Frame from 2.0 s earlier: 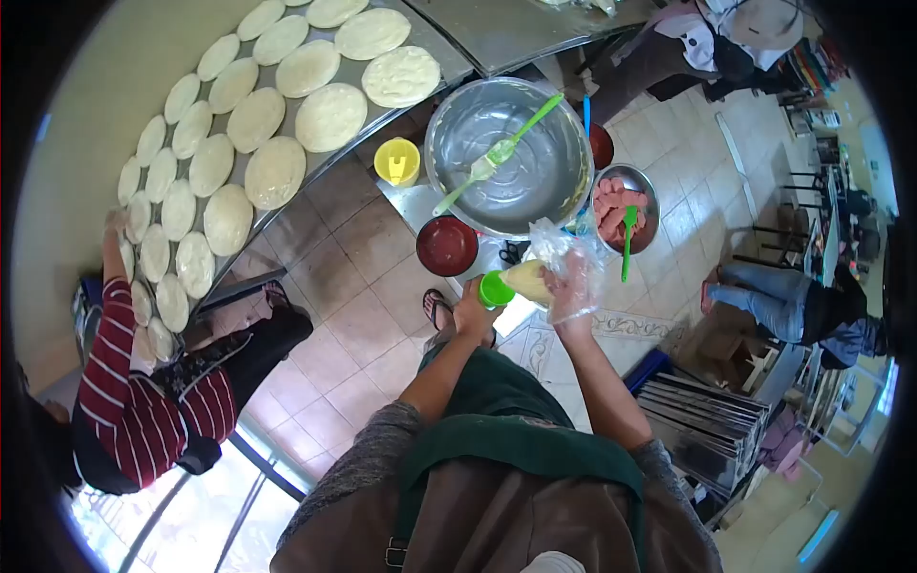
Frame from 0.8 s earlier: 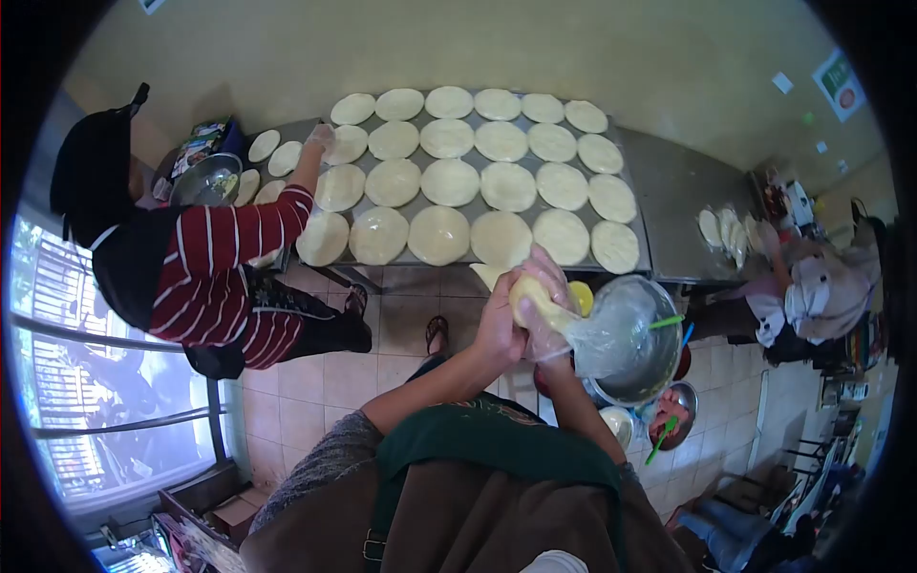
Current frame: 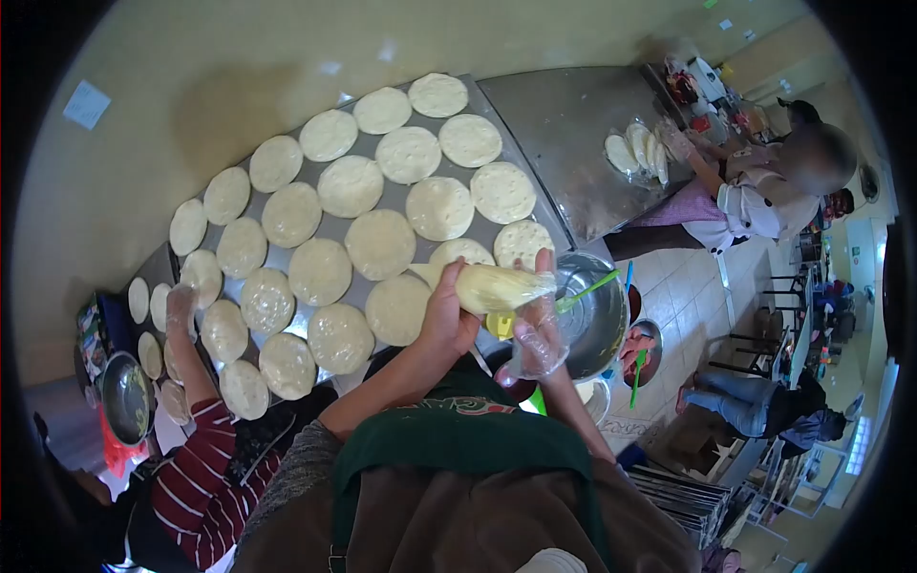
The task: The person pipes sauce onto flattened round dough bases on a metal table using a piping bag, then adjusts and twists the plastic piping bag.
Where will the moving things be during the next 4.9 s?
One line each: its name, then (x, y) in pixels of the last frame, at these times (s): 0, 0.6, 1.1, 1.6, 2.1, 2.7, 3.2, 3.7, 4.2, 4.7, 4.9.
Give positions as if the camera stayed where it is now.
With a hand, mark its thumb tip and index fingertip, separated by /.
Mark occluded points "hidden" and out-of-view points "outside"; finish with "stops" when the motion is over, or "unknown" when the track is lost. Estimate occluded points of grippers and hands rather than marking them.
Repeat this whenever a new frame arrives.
plastic piping bag of pale yellow sauce: (490, 288) (585, 199) (568, 186) (530, 180) (510, 165) (510, 189) (515, 183) (522, 166) (527, 159) (533, 161) (536, 207)
left hand: (458, 261)/(471, 264) (459, 148)/(464, 167) (441, 132)/(453, 150) (523, 171)/(532, 175) (494, 165)/(503, 171) (494, 188)/(509, 191) (499, 186)/(514, 189) (505, 169)/(518, 171) (512, 165)/(523, 168) (517, 168)/(526, 171) (520, 202)/(531, 204)
right hand: (518, 320)/(534, 263) (635, 195)/(621, 199) (614, 180)/(600, 185) (567, 172)/(546, 176) (525, 129)/(517, 145) (522, 147)/(515, 166) (528, 141)/(519, 157) (528, 136)/(528, 148) (533, 135)/(532, 141) (533, 145)/(537, 141) (542, 179)/(544, 177)

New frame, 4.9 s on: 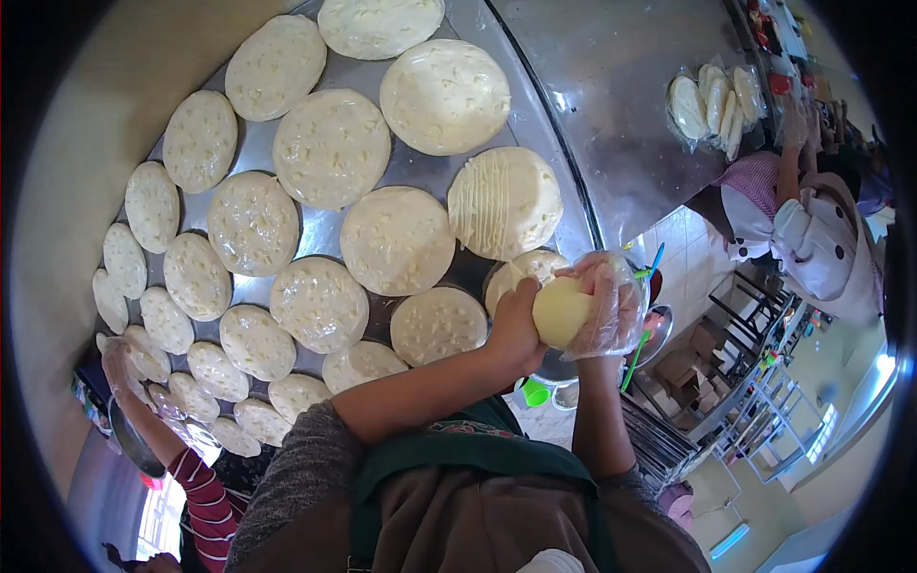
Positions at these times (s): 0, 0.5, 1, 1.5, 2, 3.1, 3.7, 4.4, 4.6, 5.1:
plastic piping bag of pale yellow sauce: (563, 311) (572, 296) (587, 265) (602, 237) (609, 231) (624, 228) (614, 280) (584, 370) (561, 377) (553, 358)
left hand: (535, 265)/(554, 268) (544, 257)/(560, 262) (556, 234)/(570, 240) (567, 211)/(583, 216) (572, 214)/(589, 221) (599, 201)/(608, 211) (593, 245)/(605, 246) (571, 312)/(573, 319) (550, 322)/(551, 335) (540, 318)/(553, 325)
right hand: (587, 268)/(592, 267) (589, 260)/(605, 256) (607, 241)/(614, 239) (619, 220)/(628, 217) (625, 225)/(634, 219) (640, 221)/(651, 211) (631, 253)/(648, 243) (642, 347)/(621, 363) (611, 355)/(594, 374) (594, 345)/(578, 354)

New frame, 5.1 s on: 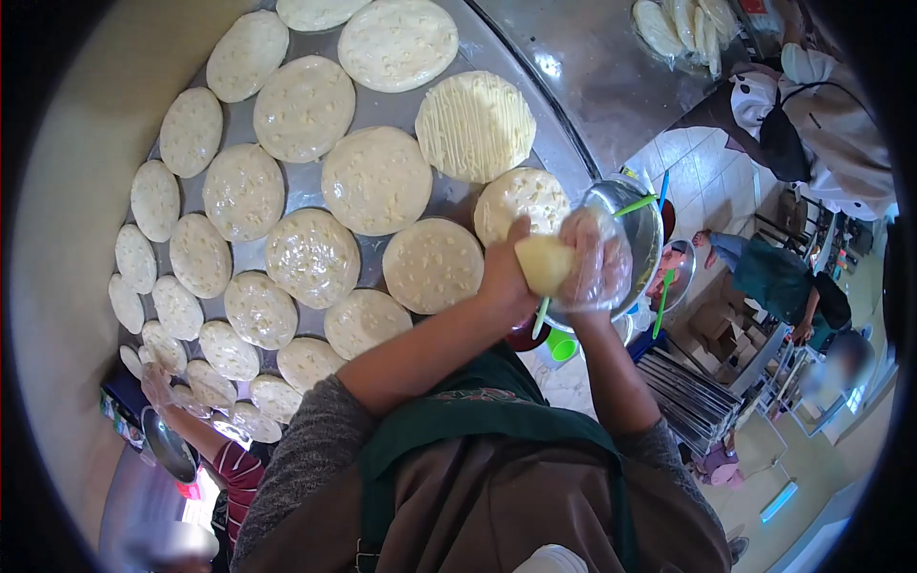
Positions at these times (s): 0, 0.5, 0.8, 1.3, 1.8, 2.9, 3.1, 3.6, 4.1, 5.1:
plastic piping bag of pale yellow sauce: (546, 264) (548, 299) (556, 275) (560, 302) (569, 295) (592, 252) (586, 289) (602, 250) (612, 238) (610, 292)
left hand: (526, 226)/(543, 234) (531, 249)/(547, 254) (534, 234)/(554, 239) (540, 249)/(557, 252) (551, 250)/(559, 259) (566, 227)/(582, 235) (567, 248)/(578, 257) (577, 230)/(591, 236) (586, 217)/(595, 225) (591, 258)/(599, 266)
right hand: (582, 232)/(568, 248) (581, 256)/(576, 265) (583, 250)/(583, 243) (583, 265)/(595, 245) (587, 271)/(604, 242) (620, 239)/(624, 228) (621, 259)/(624, 251) (627, 238)/(638, 220) (641, 236)/(650, 216) (630, 274)/(649, 249)

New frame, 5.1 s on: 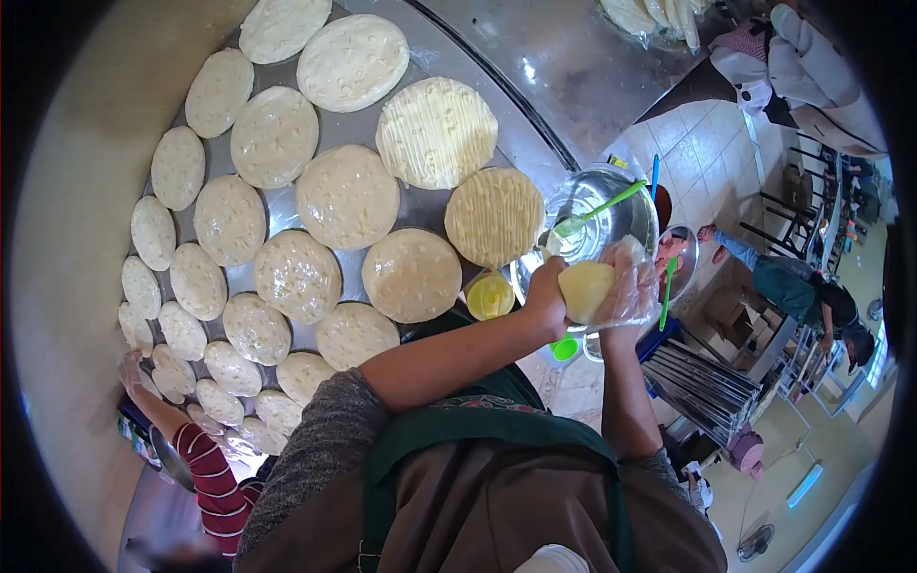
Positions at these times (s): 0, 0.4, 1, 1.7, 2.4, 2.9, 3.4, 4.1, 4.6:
plastic piping bag of pale yellow sauce: (586, 288) (588, 293) (584, 293) (381, 289) (316, 276) (328, 262) (316, 211) (362, 255) (357, 211)
left hand: (566, 253)/(575, 261) (567, 250)/(578, 264) (555, 249)/(569, 265) (371, 224)/(386, 238) (307, 233)/(326, 230) (316, 226)/(333, 226) (308, 197)/(328, 195) (343, 221)/(360, 222) (338, 200)/(355, 202)
right hand: (604, 267)/(622, 238) (616, 263)/(616, 257) (613, 263)/(608, 273) (387, 248)/(387, 278) (265, 236)/(282, 249) (292, 221)/(295, 218) (282, 192)/(295, 192) (336, 206)/(343, 204) (355, 190)/(331, 165)

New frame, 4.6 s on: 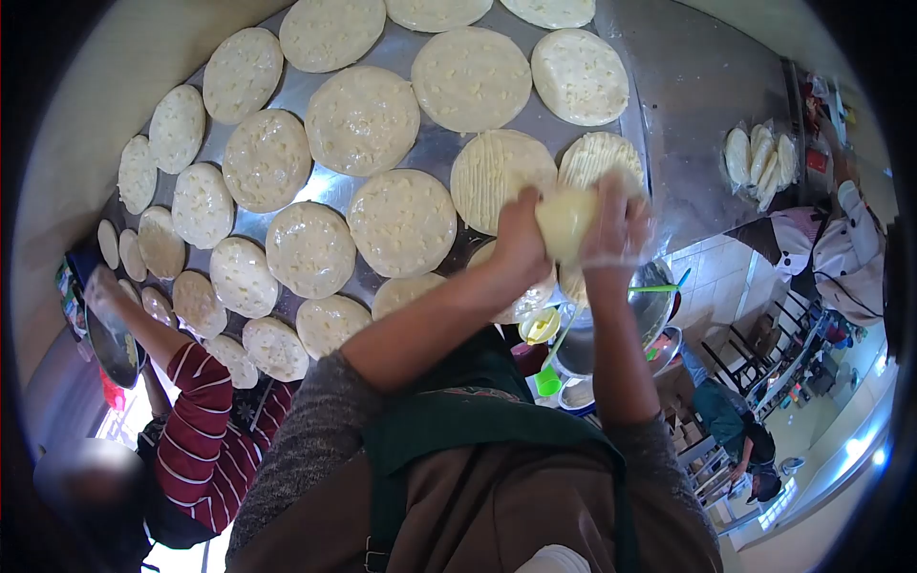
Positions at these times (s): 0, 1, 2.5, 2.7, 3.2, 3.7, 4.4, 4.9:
plastic piping bag of pale yellow sauce: (567, 222) (588, 205) (606, 196) (588, 271) (603, 240) (612, 230) (522, 341) (518, 350)
left hand: (535, 193)/(548, 205) (553, 181)/(567, 193) (577, 167)/(595, 185) (568, 225)/(584, 237) (579, 198)/(594, 211) (586, 197)/(601, 210) (511, 294)/(524, 308) (506, 310)/(525, 315)
right hand: (596, 213)/(596, 181) (615, 202)/(617, 173) (631, 191)/(635, 165) (618, 240)/(622, 221) (632, 219)/(635, 195) (637, 214)/(644, 208) (549, 323)/(535, 331) (537, 330)/(535, 336)

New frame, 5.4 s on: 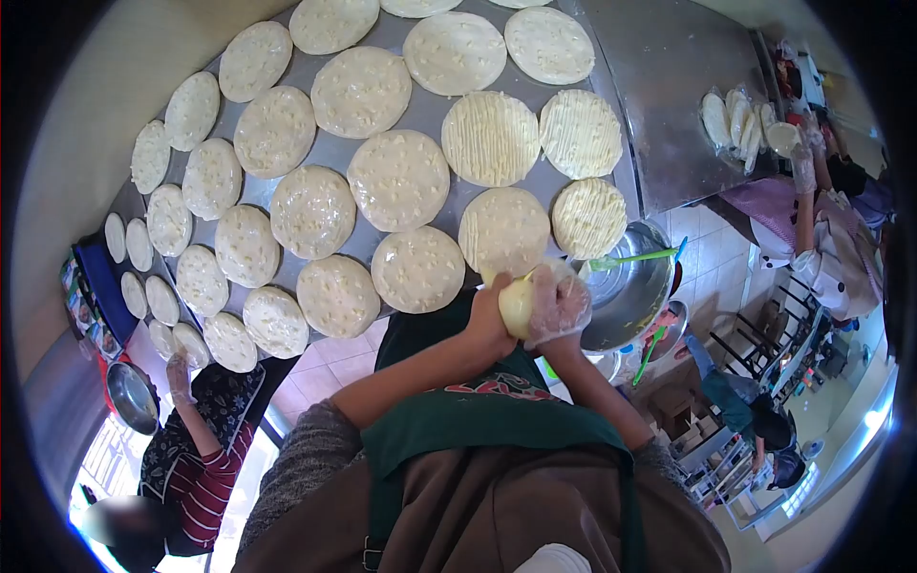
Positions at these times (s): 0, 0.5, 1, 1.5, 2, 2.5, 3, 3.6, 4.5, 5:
plastic piping bag of pale yellow sauce: (520, 305) (534, 272) (543, 248) (548, 279) (546, 317) (556, 307) (573, 276) (574, 285) (578, 301) (567, 324)
left hand: (508, 264)/(527, 269) (521, 244)/(540, 247) (526, 225)/(546, 234) (531, 251)/(548, 256) (533, 275)/(553, 278) (544, 269)/(558, 278) (555, 252)/(571, 258) (559, 259)/(570, 261) (565, 265)/(578, 271) (574, 287)/(591, 294)
right hand: (538, 269)/(540, 264) (551, 252)/(555, 247) (560, 243)/(563, 231) (569, 260)/(572, 257) (573, 287)/(577, 280) (581, 285)/(587, 278) (588, 272)/(598, 253) (595, 279)/(602, 261) (616, 271)/(608, 280) (599, 300)/(587, 304)

